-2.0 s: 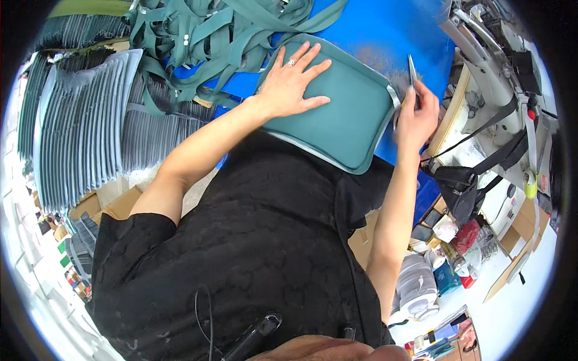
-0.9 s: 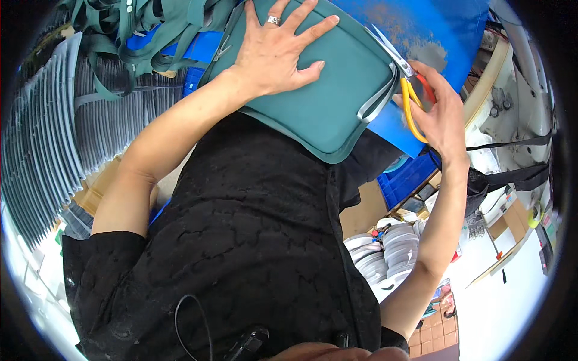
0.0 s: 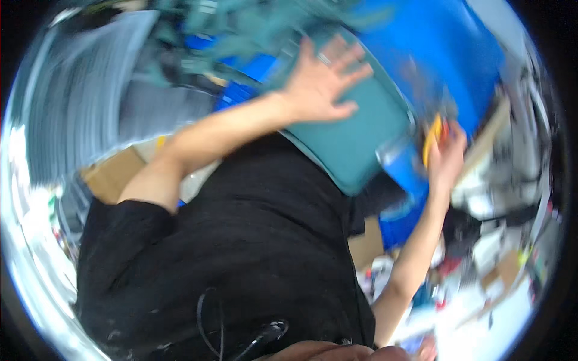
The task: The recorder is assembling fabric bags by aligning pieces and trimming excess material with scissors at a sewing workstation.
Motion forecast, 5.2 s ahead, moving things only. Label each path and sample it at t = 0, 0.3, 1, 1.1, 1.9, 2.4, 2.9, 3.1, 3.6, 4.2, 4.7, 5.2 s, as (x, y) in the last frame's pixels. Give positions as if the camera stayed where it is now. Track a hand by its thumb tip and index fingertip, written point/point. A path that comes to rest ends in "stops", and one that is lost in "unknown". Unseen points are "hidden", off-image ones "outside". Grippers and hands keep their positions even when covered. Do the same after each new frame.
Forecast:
scissors with yellow and red handles: (437, 129) (446, 111) stops
green fabric bag shell: (352, 125) (352, 125) (352, 125) (352, 125) (352, 125) (373, 69) (422, 116) (431, 124) (440, 142) (455, 83) hidden hidden
light blue padded fabric panel: (44, 86) (44, 86) (150, 82) (292, 122) (316, 158) (338, 117) (377, 145) (384, 150) (391, 155) (411, 115) (426, 60) (442, 49)
left hand: (349, 103)/(370, 70) (187, 19)/outside (200, 178)/(193, 162) (287, 213)/(296, 198) (327, 67)/(311, 72) (340, 44)/(336, 39) (360, 76)/(375, 62) (362, 81)/(377, 69) (398, 98)/(384, 78) (483, 46)/(480, 37) (509, 35)/(510, 35) unknown
right hand: (433, 134)/(450, 123) (444, 129)/(456, 120) (411, 94)/(366, 70) (383, 103)/(379, 75) (375, 125)/(379, 132) (393, 110)/(398, 106) (436, 169)/(452, 167) (441, 177)/(457, 180) (446, 191)/(461, 202) (456, 160)/(457, 160) (497, 115)/(484, 112) (508, 101)/(496, 93)

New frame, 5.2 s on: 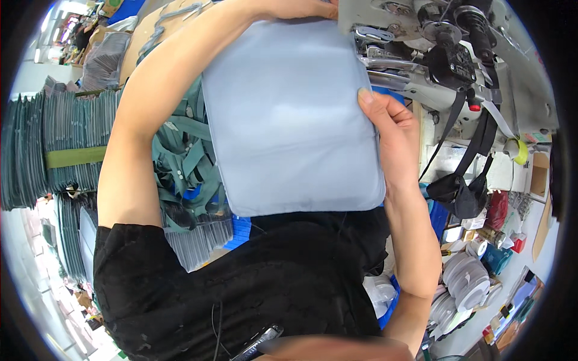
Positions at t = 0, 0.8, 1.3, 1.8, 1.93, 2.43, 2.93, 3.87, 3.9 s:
green fabric bag shell: hidden hidden (341, 139) (349, 131) (341, 115) (324, 80) (312, 102) (345, 83) (345, 76)
light blue padded fabric panel: (294, 122) (313, 101) (315, 66) (294, 58) (280, 46) (294, 50) (284, 26) hidden hidden
left hand: (351, 9)/outside (331, 11)/outside (332, 123)/(331, 120) (349, 112)/(356, 115) (347, 93)/(354, 94) (331, 103)/(323, 75) (309, 34)/(331, 40) (352, 133)/(354, 122) (354, 134)/(353, 121)
right hand: (363, 93)/(355, 97) (369, 77)/(361, 75) (349, 117)/(358, 111) (361, 107)/(356, 100) (355, 91)/(350, 85) (353, 64)/(350, 64) (360, 75)/(357, 75) (353, 82)/(354, 69) (355, 82)/(354, 70)

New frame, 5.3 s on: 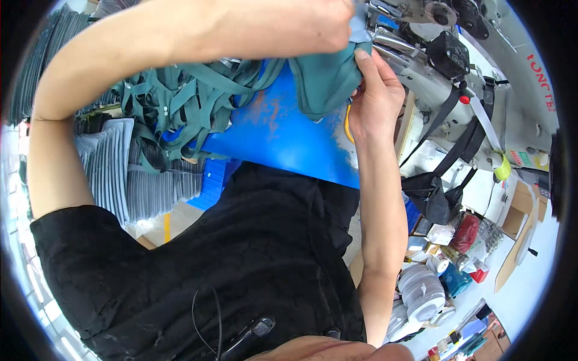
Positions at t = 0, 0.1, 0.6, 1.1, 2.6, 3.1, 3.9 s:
green fabric bag shell: (325, 81) (336, 93) (337, 115) (363, 86) (339, 46) (286, 77) (304, 122)
light blue padded fabric panel: (359, 27) (343, 27) (263, 37) (300, 50) (331, 28) (346, 27) (244, 129)
left hand: (315, 33)/(319, 21) (323, 54)/(324, 42) (358, 64)/(366, 53) (335, 105)/(356, 98) (327, 113)/(346, 98) (298, 17)/(345, 31) (332, 67)/(342, 51)
right hand: (361, 53)/(359, 44) (362, 55)/(362, 45) (354, 64)/(358, 51) (348, 101)/(354, 88) (353, 58)/(355, 46) (354, 62)/(356, 45) (365, 51)/(362, 42)

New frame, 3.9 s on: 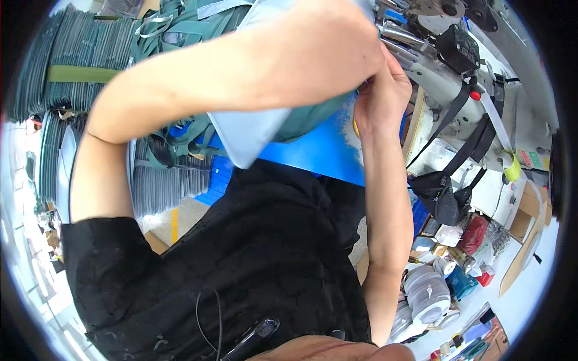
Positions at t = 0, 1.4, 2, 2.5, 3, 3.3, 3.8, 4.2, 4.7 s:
green fabric bag shell: (312, 117) hidden (322, 51) (304, 45) (311, 39) (325, 69) (344, 122) (368, 95) hidden
light blue padded fabric panel: (251, 125) (308, 18) (335, 15) (345, 22) (361, 15) (239, 11) (283, 35) (299, 48) (275, 4)
left hand: (339, 61)/(350, 45) (342, 91)/(361, 86) (280, 33)/(329, 10) (292, 19)/(332, 25) (315, 17)/(318, 5) (335, 54)/(365, 40) (357, 69)/(371, 40) (332, 107)/(355, 97) (348, 56)/(367, 53)
right hand: (372, 45)/(370, 37) (361, 83)/(359, 66) (361, 38)/(362, 39) (358, 58)/(365, 47) (364, 44)/(366, 39) (373, 44)/(372, 41) (364, 76)/(369, 63) (357, 107)/(358, 93) (364, 51)/(362, 42)

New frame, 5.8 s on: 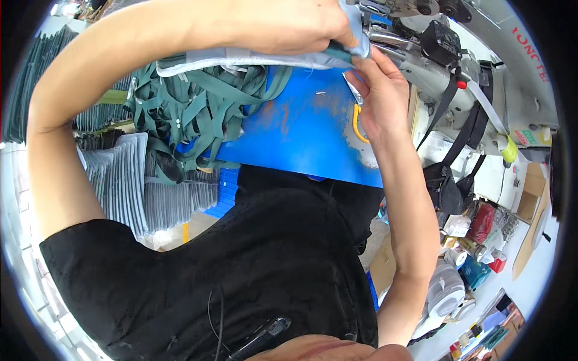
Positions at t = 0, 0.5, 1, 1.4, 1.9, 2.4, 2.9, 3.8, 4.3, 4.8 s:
green fabric bag shell: (337, 54) hidden hidden hidden hidden hidden hidden (304, 86) (309, 84) (246, 121)
light blue padded fabric panel: (348, 27) (222, 90) (281, 82) (320, 90) (304, 93) (299, 81) (299, 79) (303, 24) (309, 36) (246, 60)
left hand: (324, 39)/(342, 44) (314, 48)/(317, 43) (364, 68)/(367, 52) (364, 68)/(366, 46) (249, 65)/(246, 47) (249, 54)/(246, 31) (246, 70)/(241, 46) (258, 5)/outside (266, 1)/outside (213, 73)/(202, 52)
right hand: (356, 57)/(359, 45) (360, 42)/(359, 44) (368, 55)/(363, 51) (358, 94)/(365, 75) (364, 78)/(356, 61) (459, 83)/(445, 75) (358, 108)/(360, 92) (403, 72)/(395, 65) unknown

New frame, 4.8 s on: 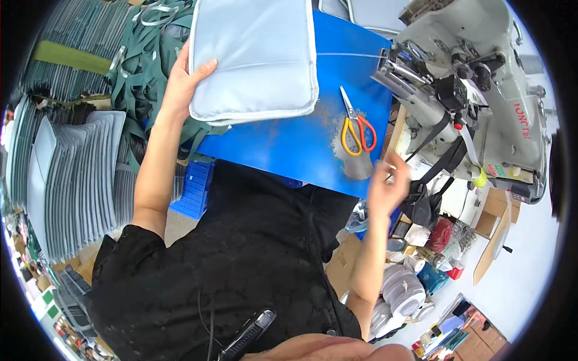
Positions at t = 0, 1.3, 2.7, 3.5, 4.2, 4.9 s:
scissors with yellow and red handles: (354, 122) (347, 160) (346, 139) stops
left hand: (218, 62)/(206, 37) (419, 40)/outside (196, 27)/(195, 25) (222, 7)/outside unknown
right hand: (380, 165)/(393, 152) (335, 168)/(345, 157) (345, 156)/(351, 145) (314, 130)/(314, 117) (315, 141)/(328, 115) (300, 114)/(290, 110)

